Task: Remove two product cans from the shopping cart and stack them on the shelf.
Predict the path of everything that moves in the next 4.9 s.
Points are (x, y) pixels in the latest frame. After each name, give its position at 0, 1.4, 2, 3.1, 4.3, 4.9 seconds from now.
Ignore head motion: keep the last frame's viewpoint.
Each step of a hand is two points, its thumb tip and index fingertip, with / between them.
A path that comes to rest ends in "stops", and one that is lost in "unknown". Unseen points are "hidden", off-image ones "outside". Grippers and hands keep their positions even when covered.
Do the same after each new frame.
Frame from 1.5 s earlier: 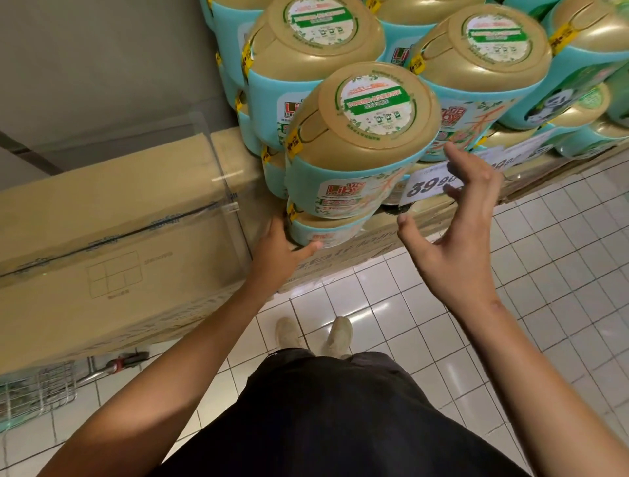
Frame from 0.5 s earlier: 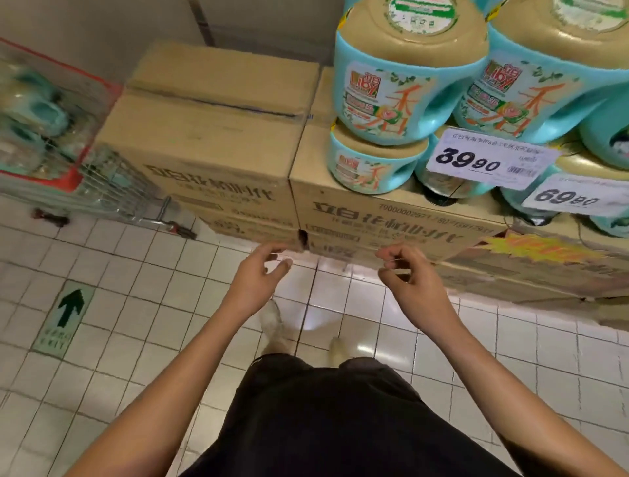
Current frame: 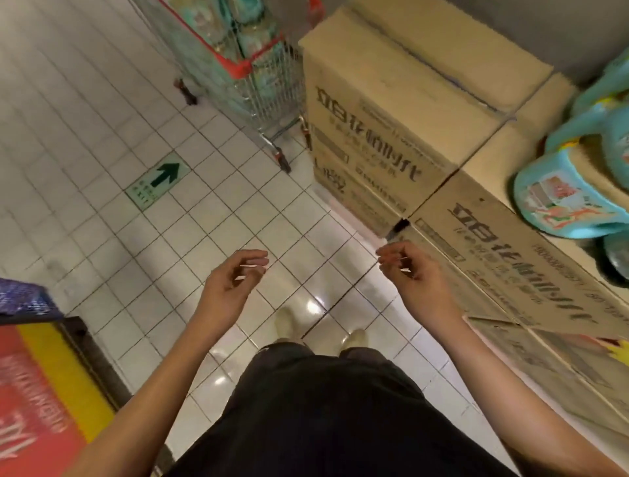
teal detergent can with gold lid: hidden (202, 10) (202, 10) (202, 10) (205, 1) outside
left hand: (259, 269)/(268, 255) (26, 49)/(23, 32) outside outside outside outside
right hand: (387, 267)/(378, 256) (116, 9)/(104, 2) outside outside outside outside

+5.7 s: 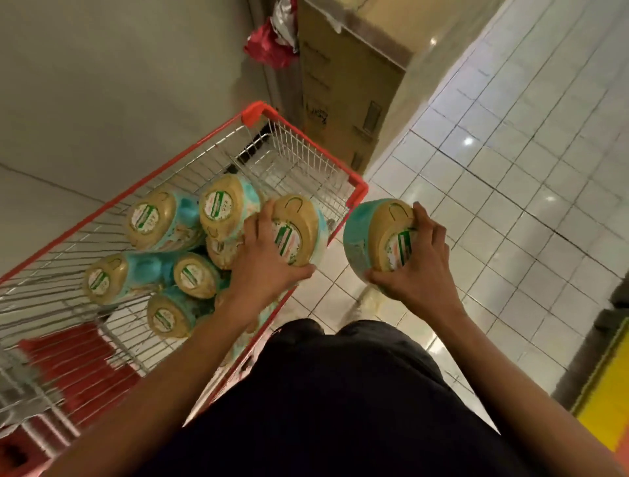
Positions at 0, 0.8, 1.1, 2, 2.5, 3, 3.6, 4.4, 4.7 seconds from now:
teal detergent can with gold lid: (298, 231) (491, 159) (537, 91) outside outside outside outside outside outside
teal detergent can with gold lid: (379, 239) (554, 197) (593, 129) outside outside outside outside outside outside
left hand: (316, 268)/(271, 197) (515, 186)/(506, 105) (559, 112)/(558, 35) outside outside outside outside outside outside
right hand: (366, 275)/(416, 206) (555, 210)/(625, 168) (594, 132)/outside outside outside outside outside outside outside

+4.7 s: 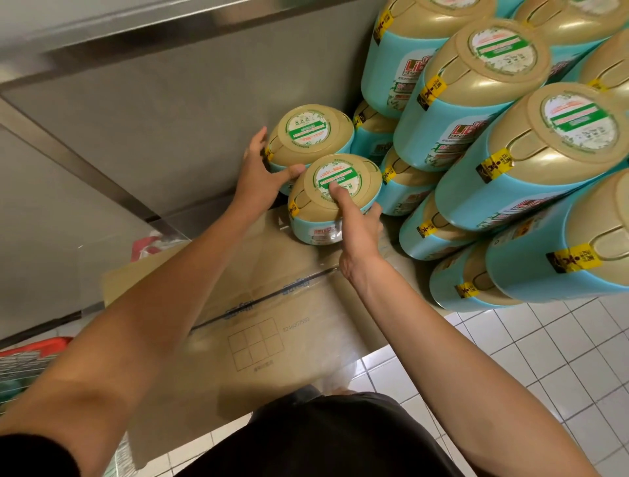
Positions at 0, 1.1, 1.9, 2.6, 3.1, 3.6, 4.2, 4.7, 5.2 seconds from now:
teal detergent can with gold lid: (307, 141) (311, 180) (311, 170) (315, 164) (315, 164) (315, 164) (315, 164) hidden hidden
teal detergent can with gold lid: (334, 197) (321, 96) (316, 72) (318, 73) (318, 73) (318, 73) (318, 73) hidden hidden
left hand: (306, 170)/(269, 132) (294, 180)/(276, 152) (302, 173)/(271, 136) (283, 187)/(260, 166) (279, 256)/(282, 249) (340, 411)/(338, 388) outside outside outside
right hand: (332, 184)/(355, 193) (334, 79)/(342, 94) (329, 40)/(331, 72) (341, 189)/(351, 184) (361, 270)/(353, 262) (421, 376)/(413, 375) outside outside outside

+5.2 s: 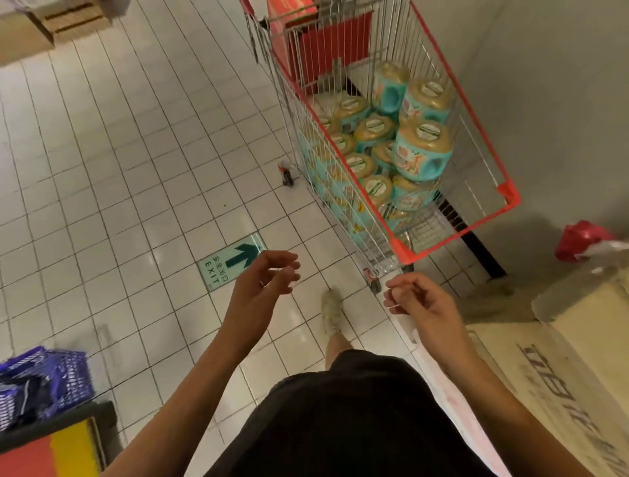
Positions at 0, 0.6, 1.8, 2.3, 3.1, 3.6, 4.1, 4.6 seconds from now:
teal detergent can with gold lid: (427, 101) (427, 101) (427, 101) (431, 106) (423, 61) (420, 74) (406, 134) (406, 264)
teal detergent can with gold lid: (423, 148) (423, 148) (423, 148) (419, 149) (426, 112) (395, 131) (353, 193) (326, 315)
left hand: (286, 270)/(295, 262) (252, 112)/(259, 108) (422, 82)/(426, 76) (418, 110)/(448, 89) (409, 71)/(437, 37) (396, 80)/(443, 52) (378, 133)/(443, 122) (371, 262)/(454, 264)
right hand: (397, 292)/(390, 291) (336, 109)/(332, 99) (415, 111)/(431, 109) (410, 145)/(426, 120) (407, 96)/(453, 90) (377, 101)/(426, 119) (329, 164)/(382, 196) (302, 285)/(354, 341)

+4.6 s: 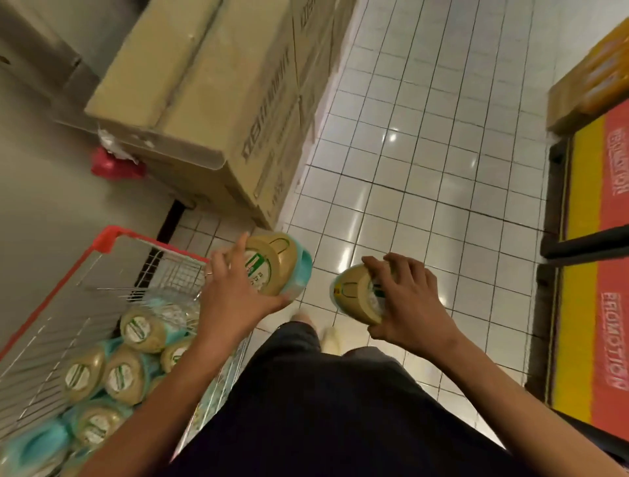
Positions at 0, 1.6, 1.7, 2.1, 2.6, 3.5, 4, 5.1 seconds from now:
teal detergent can with gold lid: (275, 266) outside outside outside outside outside outside outside
teal detergent can with gold lid: (361, 294) outside outside outside outside outside outside outside
left hand: (302, 294)/(245, 231) outside outside outside outside outside outside outside
right hand: (365, 333)/(366, 258) outside outside outside outside outside outside outside

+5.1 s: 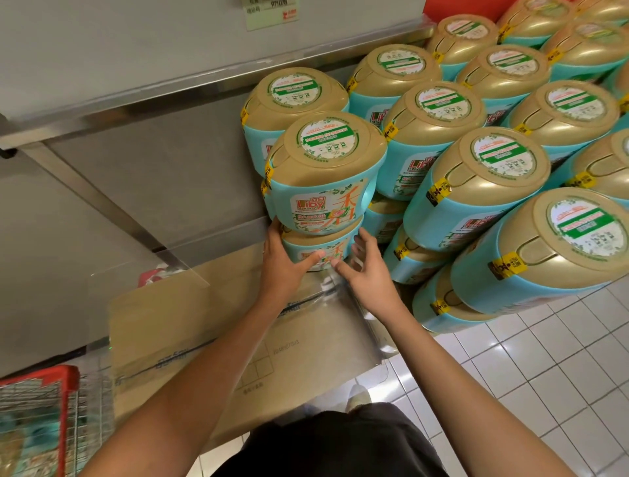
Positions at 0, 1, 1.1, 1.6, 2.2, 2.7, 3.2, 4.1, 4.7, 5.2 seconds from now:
left hand: (325, 254)/(284, 217) (296, 342)/(295, 333) (306, 373)/(307, 365) outside outside outside outside outside outside outside
right hand: (334, 260)/(357, 226) (382, 355)/(374, 331) (397, 377)/(387, 352) outside outside outside outside outside outside outside

